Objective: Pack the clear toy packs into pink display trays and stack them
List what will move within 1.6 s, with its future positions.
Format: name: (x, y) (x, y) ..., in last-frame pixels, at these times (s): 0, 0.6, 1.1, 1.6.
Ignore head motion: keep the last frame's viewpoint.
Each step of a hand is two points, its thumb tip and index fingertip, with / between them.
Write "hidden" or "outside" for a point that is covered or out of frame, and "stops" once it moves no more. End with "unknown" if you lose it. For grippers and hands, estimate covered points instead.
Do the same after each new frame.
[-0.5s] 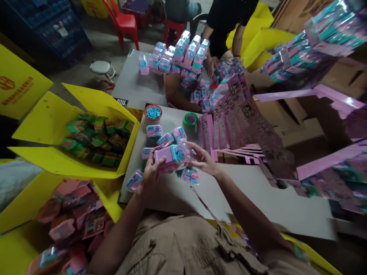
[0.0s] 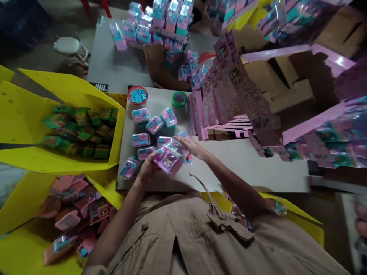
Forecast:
purple toy pack with clear lid: (171, 157) (180, 157) (182, 161) (182, 165)
left hand: (158, 151)/(164, 151) (170, 163)/(169, 150) (176, 176)/(171, 154) (177, 172)/(176, 161)
right hand: (175, 137)/(171, 139) (192, 158)/(187, 144) (194, 168)/(187, 150) (194, 163)/(187, 156)

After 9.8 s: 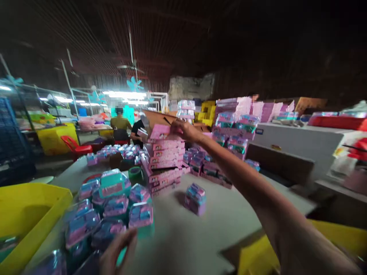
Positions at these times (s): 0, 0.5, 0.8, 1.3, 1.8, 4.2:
purple toy pack with clear lid: (195, 199) (195, 199) (192, 194) (221, 195) (200, 224) (219, 197)
pink cardboard display tray: (163, 124) (199, 249) (188, 261) (201, 245) (201, 245) (191, 256)
right hand: (174, 132)/(170, 130) (211, 175)/(204, 173) (193, 193)/(194, 179) (225, 188)/(221, 180) (217, 205)/(203, 205) (215, 196)/(220, 184)

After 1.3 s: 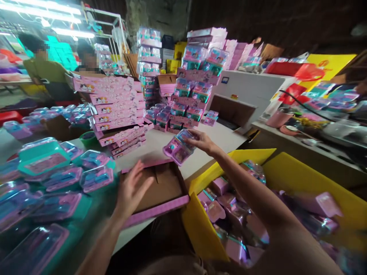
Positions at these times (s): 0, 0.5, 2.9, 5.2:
purple toy pack with clear lid: (180, 147) (158, 175) (181, 148) (157, 160)
left hand: (147, 177)/(139, 162) (152, 190)/(145, 167) (172, 174)/(168, 169) (142, 178)/(137, 168)
right hand: (182, 141)/(181, 134) (168, 160)/(158, 161) (177, 148)/(183, 137) (239, 168)/(256, 165)

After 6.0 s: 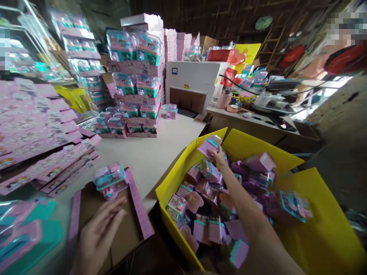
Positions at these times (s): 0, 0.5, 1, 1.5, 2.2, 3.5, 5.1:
pink cardboard display tray: (112, 218) (112, 218) (112, 218) (112, 218) (116, 221) (105, 229) (117, 223)
purple toy pack with clear lid: (210, 147) (143, 186) (108, 215) (97, 226) (54, 198) (84, 196) (93, 196)
left hand: (124, 209)/(124, 200) (146, 213)/(137, 182) (85, 236)/(95, 222) (69, 255)/(82, 223) (74, 223)/(79, 213) (84, 208)/(68, 187) (79, 227)/(66, 209)
right hand: (205, 146)/(211, 141) (154, 211)/(153, 167) (127, 218)/(116, 212) (118, 230)/(107, 225) (64, 208)/(70, 171) (107, 191)/(88, 171) (129, 191)/(133, 183)

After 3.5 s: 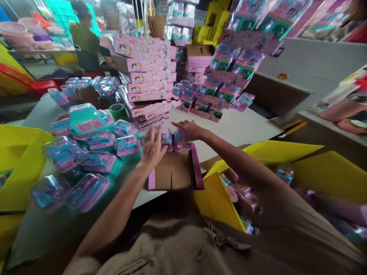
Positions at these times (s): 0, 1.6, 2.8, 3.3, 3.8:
pink cardboard display tray: (174, 167) (176, 169) (176, 174) stops
left hand: (165, 147)/(162, 128) (159, 156)/(155, 142) (151, 149)/(147, 120) unknown
right hand: (176, 144)/(169, 125) (191, 153)/(194, 149) (178, 146)/(179, 120) unknown

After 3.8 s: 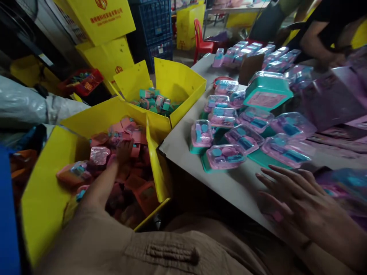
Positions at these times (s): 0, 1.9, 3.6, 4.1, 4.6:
salmon-pink toy pack with clear lid: hidden hidden (145, 187) (166, 183) (262, 162)
left hand: (136, 150)/(136, 142) outside unknown
right hand: (267, 201)/(259, 178) outside unknown

